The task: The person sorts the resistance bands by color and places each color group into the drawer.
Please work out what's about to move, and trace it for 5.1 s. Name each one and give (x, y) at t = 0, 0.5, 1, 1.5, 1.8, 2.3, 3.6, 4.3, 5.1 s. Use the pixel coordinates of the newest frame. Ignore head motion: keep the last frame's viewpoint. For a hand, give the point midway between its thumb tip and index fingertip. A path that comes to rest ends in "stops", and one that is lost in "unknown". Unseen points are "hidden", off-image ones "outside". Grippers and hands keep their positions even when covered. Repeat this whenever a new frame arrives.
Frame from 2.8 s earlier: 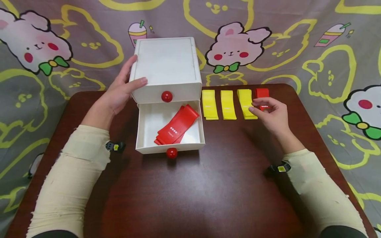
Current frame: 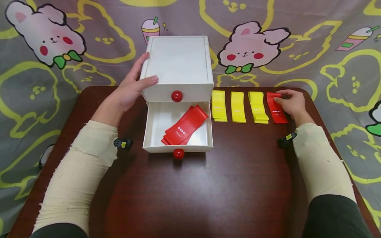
red resistance band: (277, 108) (277, 107) (280, 107) (280, 106) (280, 104) (287, 95) (235, 89) (193, 113) (178, 126)
right hand: (277, 94) (282, 96) (287, 95) (290, 95) (291, 92) (301, 83) (250, 76) (200, 98) (181, 115)

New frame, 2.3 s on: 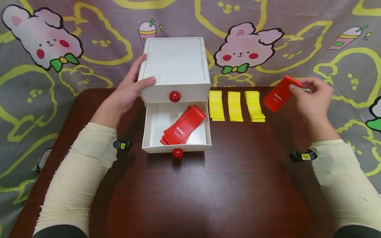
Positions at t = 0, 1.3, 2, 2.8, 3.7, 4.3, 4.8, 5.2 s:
red resistance band: (282, 93) (231, 88) (191, 113) (176, 126) (187, 127) stops
right hand: (295, 82) (246, 75) (197, 98) (179, 114) (201, 114) (216, 129) (206, 147) (198, 156)

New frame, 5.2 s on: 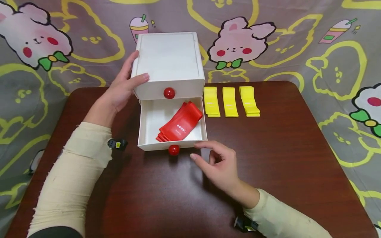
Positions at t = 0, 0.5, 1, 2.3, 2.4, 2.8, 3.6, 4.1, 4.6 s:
white drawer with red knob: (172, 127) (172, 127) (172, 127) (171, 122) (171, 121) (170, 117) (170, 111) (170, 107) (170, 106)
right hand: (194, 152) (179, 156) (174, 153) (173, 142) (173, 140) (171, 131) (171, 117) (172, 109) (172, 107)

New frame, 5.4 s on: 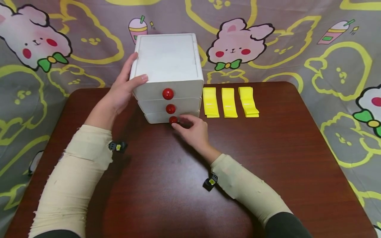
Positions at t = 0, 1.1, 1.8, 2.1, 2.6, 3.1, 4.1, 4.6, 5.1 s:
white drawer with red knob: (172, 118) (171, 118) (173, 123) (173, 125) (173, 129) (173, 133) stops
right hand: (175, 120) (172, 120) (172, 130) (173, 135) (173, 144) (173, 153) (181, 157) (203, 141) (208, 122)

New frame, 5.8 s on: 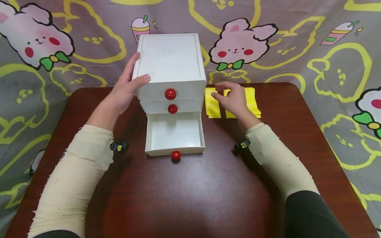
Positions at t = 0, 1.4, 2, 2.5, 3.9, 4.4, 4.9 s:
yellow resistance band: (213, 103) (212, 103) (214, 103) (216, 103) (197, 120) (167, 137) (170, 137)
right hand: (214, 89) (211, 90) (216, 91) (221, 91) (203, 110) (166, 129) (169, 128)

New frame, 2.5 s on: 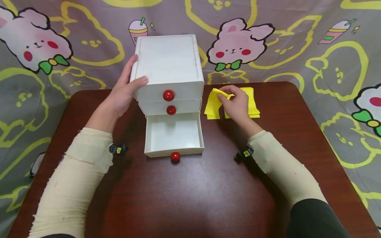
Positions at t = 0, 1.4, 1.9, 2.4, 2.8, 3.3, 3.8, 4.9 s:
yellow resistance band: (214, 103) (195, 120) (165, 138) (168, 138) (173, 138) (176, 137) (179, 135) (179, 134)
right hand: (219, 92) (201, 111) (165, 130) (168, 129) (175, 128) (180, 124) (187, 121) (213, 99)

